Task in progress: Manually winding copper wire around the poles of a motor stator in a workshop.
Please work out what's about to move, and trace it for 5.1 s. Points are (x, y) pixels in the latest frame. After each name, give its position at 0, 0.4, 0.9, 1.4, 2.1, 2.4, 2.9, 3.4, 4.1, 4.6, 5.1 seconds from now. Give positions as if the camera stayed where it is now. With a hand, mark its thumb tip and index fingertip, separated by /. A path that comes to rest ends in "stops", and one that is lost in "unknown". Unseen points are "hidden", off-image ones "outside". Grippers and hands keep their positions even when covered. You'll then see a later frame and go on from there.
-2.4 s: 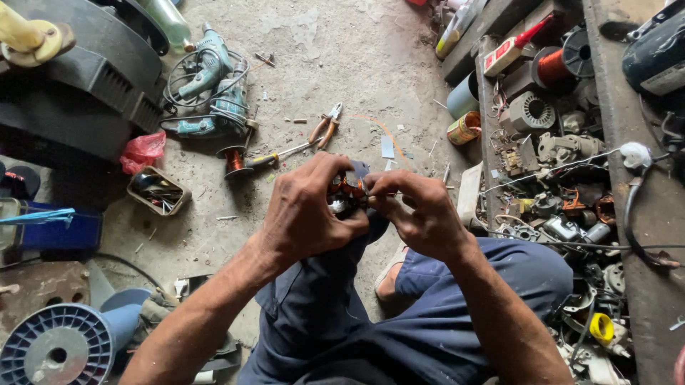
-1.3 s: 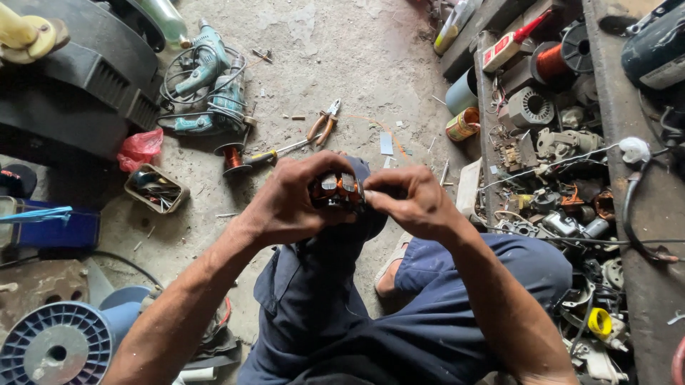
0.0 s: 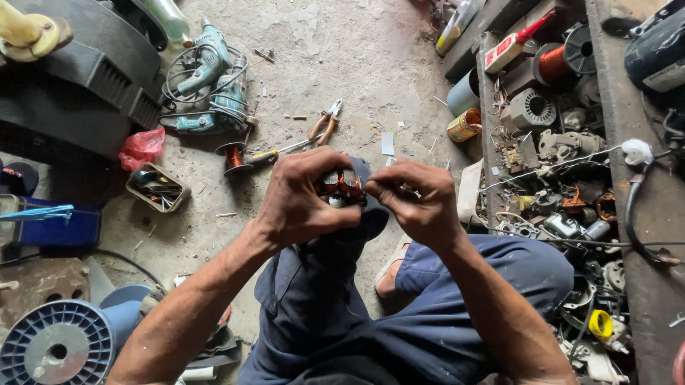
thin copper wire strand: (366, 185) (363, 180) (370, 207) (372, 195) (367, 185) (372, 205) (371, 195) (366, 185) (375, 205) (367, 184) (369, 194)
left hand: (373, 207)/(353, 180) (361, 215)/(363, 176) (360, 213)/(368, 171) (361, 216)/(369, 174) stops
right hand: (368, 183)/(371, 183) (363, 183)/(364, 187) (374, 212)/(364, 210) (377, 194)/(376, 195) (368, 187)/(367, 190) (377, 214)/(369, 211) (376, 194)/(376, 193) (369, 190)/(369, 191) (381, 205)/(376, 205) (368, 187)/(370, 186) (375, 204)/(361, 197)

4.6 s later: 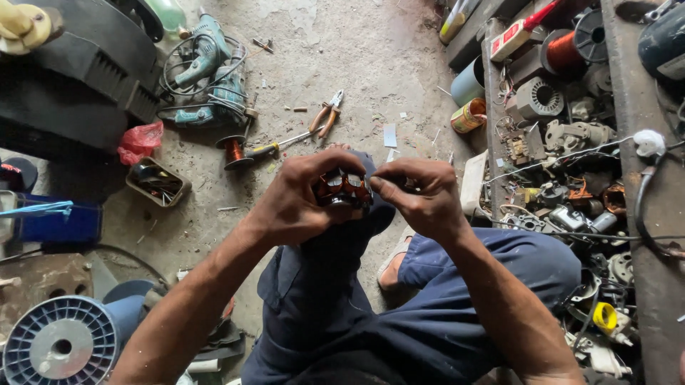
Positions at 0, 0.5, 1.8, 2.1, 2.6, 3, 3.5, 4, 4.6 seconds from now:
thin copper wire strand: (370, 178) (372, 188) (370, 185) (379, 208) (372, 176) (373, 187) (379, 209) (374, 176) (372, 200)
left hand: (365, 214)/(373, 174) (364, 213)/(373, 171) (362, 214)/(361, 164) (368, 214)/(365, 169) (365, 215)/(367, 177) (368, 212)/(365, 172) (370, 213)/(367, 171) (369, 215)/(371, 175) (360, 210)/(361, 169)
right hand: (371, 180)/(373, 180) (378, 198)/(363, 191) (373, 193)/(366, 189) (384, 212)/(378, 211) (378, 180)/(376, 180) (374, 198)/(366, 194) (385, 214)/(378, 215) (378, 182)/(379, 180) (376, 209)/(369, 207)

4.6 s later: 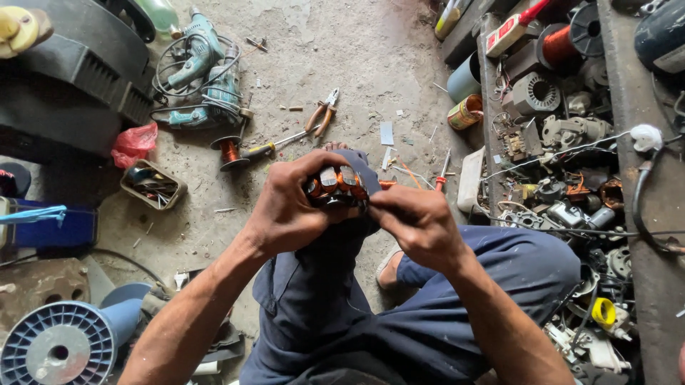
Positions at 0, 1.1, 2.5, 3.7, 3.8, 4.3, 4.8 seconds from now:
thin copper wire strand: (369, 201) (370, 195) (373, 213) (376, 216) (379, 218) (375, 185) (371, 191)
left hand: (357, 211)/(357, 170) (367, 215)/(365, 172) (365, 214)/(366, 177) (366, 218)/(369, 179) (371, 219)/(374, 179) (367, 215)/(373, 176) (361, 215)/(365, 176)
right hand: (373, 210)/(366, 208) (375, 208)/(366, 200) (378, 221)/(372, 219) (381, 224)/(375, 227) (384, 222)/(376, 226) (379, 180)/(380, 182) (375, 196)/(367, 195)

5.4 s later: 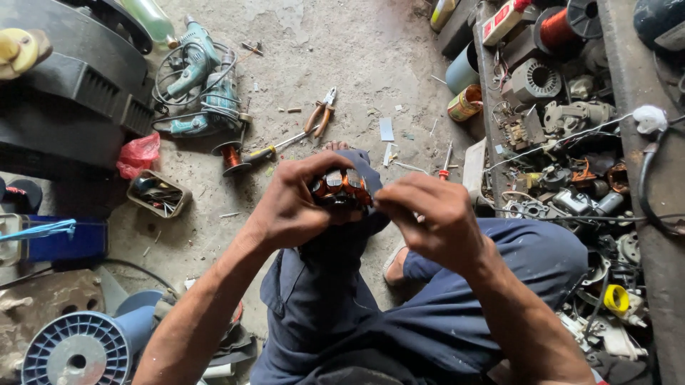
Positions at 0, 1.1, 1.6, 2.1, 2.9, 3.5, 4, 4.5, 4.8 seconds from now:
thin copper wire strand: (375, 198) (372, 215) (371, 182) (363, 176) (371, 207) (369, 179) (361, 174) (362, 177) (367, 187)
right hand: (381, 197)/(376, 197) (381, 220)/(370, 225) (372, 179)/(376, 179) (361, 180)/(364, 184) (376, 209)/(366, 213) (376, 171)/(376, 175) (361, 174)/(367, 179) (364, 182)/(364, 183) (375, 196)/(363, 201)

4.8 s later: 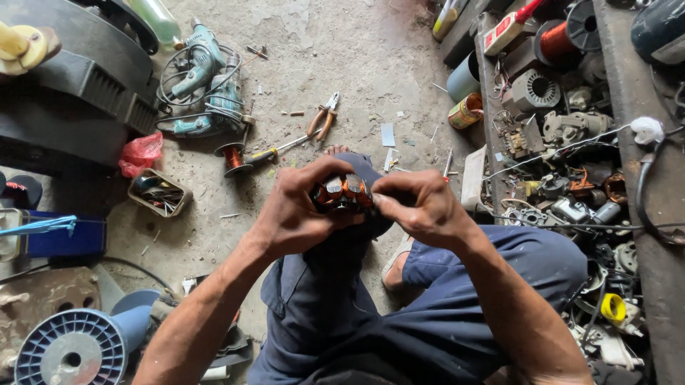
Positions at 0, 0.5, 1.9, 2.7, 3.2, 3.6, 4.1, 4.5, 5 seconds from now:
motor stator with copper coils: (341, 194) (347, 189) (329, 198) (347, 228) (332, 197) (334, 189) (211, 122) (244, 136) (344, 180)
thin copper wire strand: (372, 192) (375, 205) (358, 189) (372, 216) (369, 197) (370, 205) (378, 187) (383, 209) (375, 200)
left hand: (364, 220)/(361, 181) (370, 212)/(358, 172) (351, 220)/(345, 189) (352, 245)/(364, 248) (354, 205)/(344, 167) (352, 194)/(339, 164) (233, 117)/(192, 88) (276, 135)/(234, 96) (370, 193)/(360, 153)
right hand: (380, 202)/(369, 206) (381, 212)/(374, 209) (357, 190)/(361, 194) (376, 216)/(380, 221) (375, 210)/(367, 208) (389, 228)/(375, 221) (519, 277)/(512, 253) (639, 262)/(594, 254) (373, 211)/(367, 202)

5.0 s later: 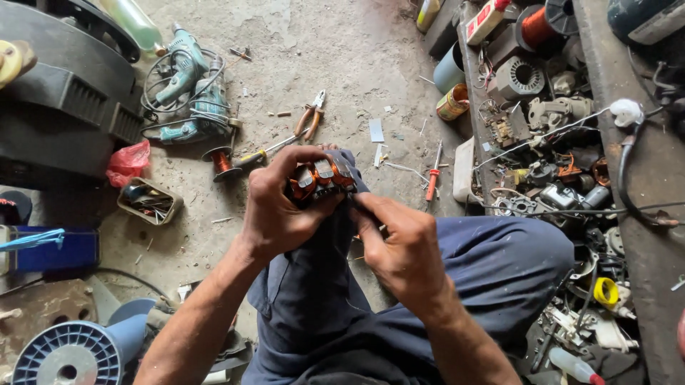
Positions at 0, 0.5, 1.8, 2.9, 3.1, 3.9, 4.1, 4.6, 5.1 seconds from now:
motor stator with copper coils: (321, 180) (323, 176) (318, 186) (331, 189) (330, 188) (329, 176) (329, 178) (328, 184) (328, 185)
thin copper wire strand: (352, 199) (350, 194) (351, 179) (360, 175) (358, 175) (359, 193) (356, 193) (355, 192) (355, 175)
left hand: (349, 192)/(335, 153) (341, 191)/(332, 149) (340, 208)/(334, 178) (341, 207)/(351, 179) (340, 208)/(350, 172) (345, 196)/(340, 161) (345, 197)/(343, 161) (354, 205)/(336, 166) (355, 206)/(343, 175)
right hand: (351, 210)/(345, 201) (356, 199)/(350, 198) (351, 180)/(351, 182) (359, 183)/(356, 185) (359, 184)/(354, 188) (364, 201)/(355, 199) (363, 197)/(355, 197) (359, 184)/(357, 187) (358, 173)/(360, 176)

